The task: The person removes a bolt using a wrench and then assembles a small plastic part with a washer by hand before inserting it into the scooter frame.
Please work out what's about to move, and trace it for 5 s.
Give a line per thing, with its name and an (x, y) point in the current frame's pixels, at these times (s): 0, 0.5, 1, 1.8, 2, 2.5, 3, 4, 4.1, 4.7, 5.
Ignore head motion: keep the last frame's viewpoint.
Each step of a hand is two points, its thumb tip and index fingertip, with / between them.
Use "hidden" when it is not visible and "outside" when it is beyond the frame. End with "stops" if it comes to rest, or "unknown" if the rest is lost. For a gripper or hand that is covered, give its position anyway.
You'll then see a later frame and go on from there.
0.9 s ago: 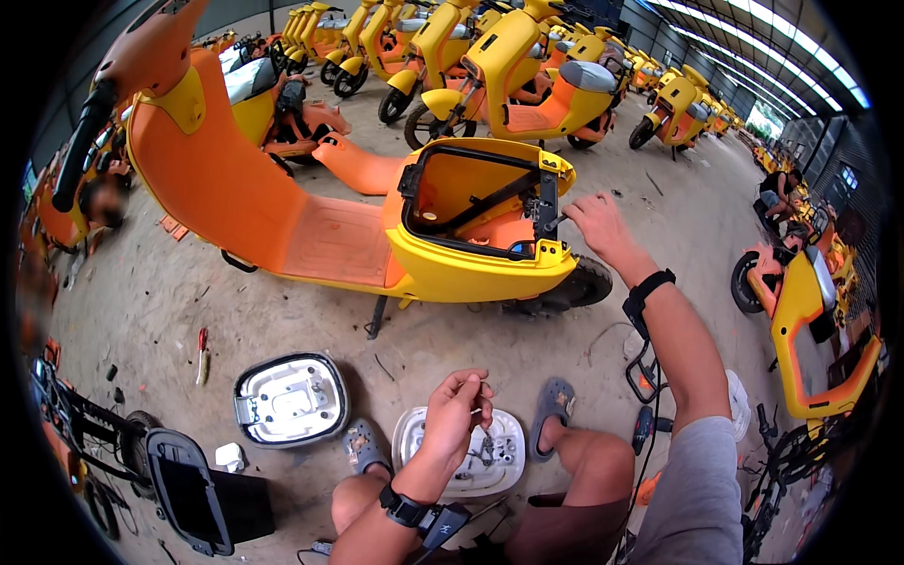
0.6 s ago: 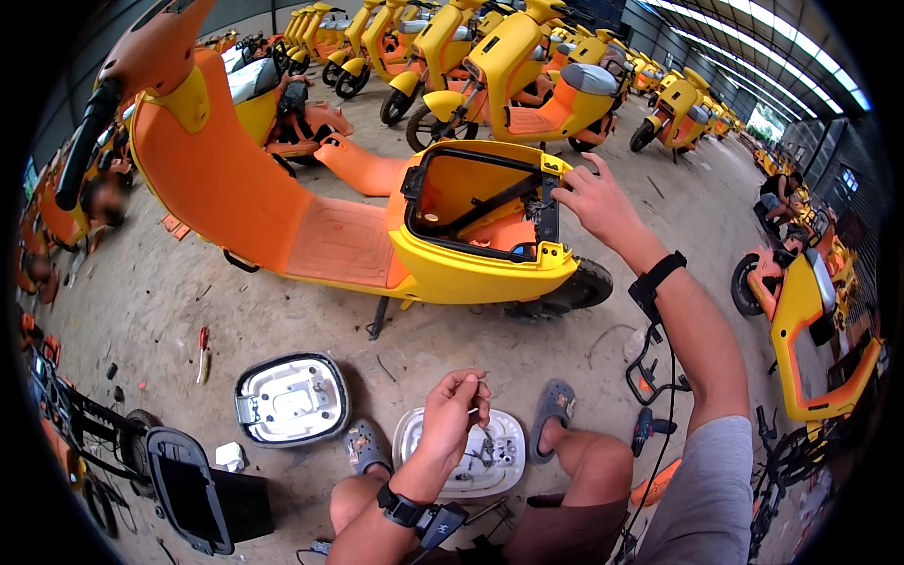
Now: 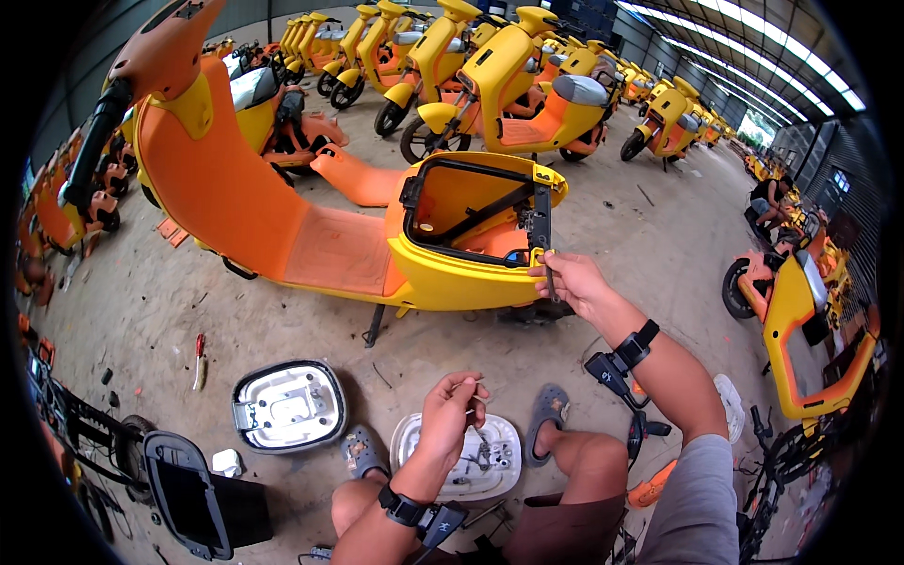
metal wrench: (548, 275) (541, 278) (590, 240) (562, 261) (564, 263) (571, 253) (552, 201) (559, 269) (561, 269) (569, 231) (561, 212)
right hand: (547, 251)/(538, 261) (544, 248)/(532, 271) (591, 242)/(594, 250) (573, 264)/(572, 268) (575, 263)/(574, 269) (582, 253)/(586, 260) (550, 198)/(557, 176) (561, 291)/(557, 281) (564, 291)/(559, 281) (583, 227)/(590, 213) (563, 198)/(573, 181)

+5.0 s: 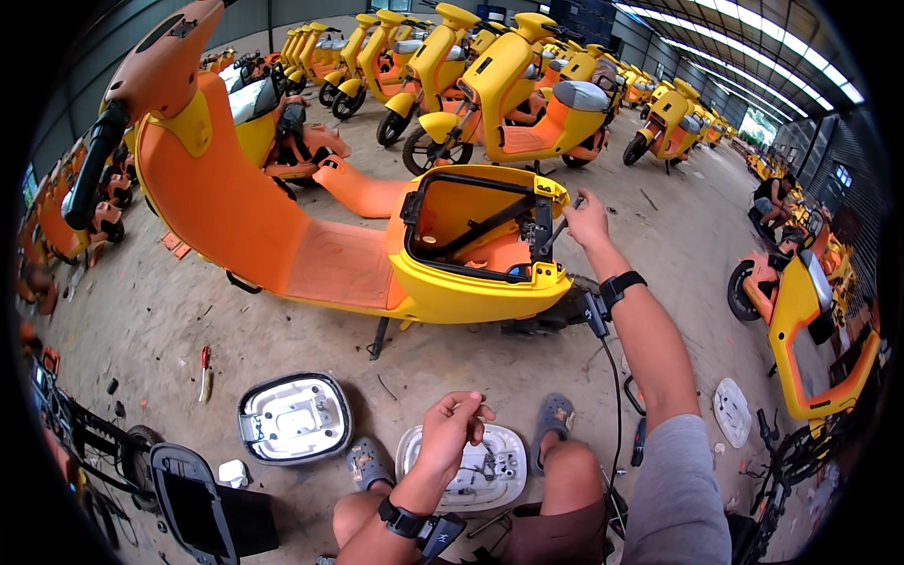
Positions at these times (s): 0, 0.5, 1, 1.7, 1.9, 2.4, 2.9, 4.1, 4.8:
metal wrench: (564, 223) (482, 241) (549, 271) (543, 251) (549, 247) (553, 245) (554, 244) hidden (596, 233)
right hand: (565, 208)/(575, 191) (490, 252)/(482, 241) (552, 276)/(546, 263) (539, 252)/(546, 246) (539, 252)/(548, 245) stops

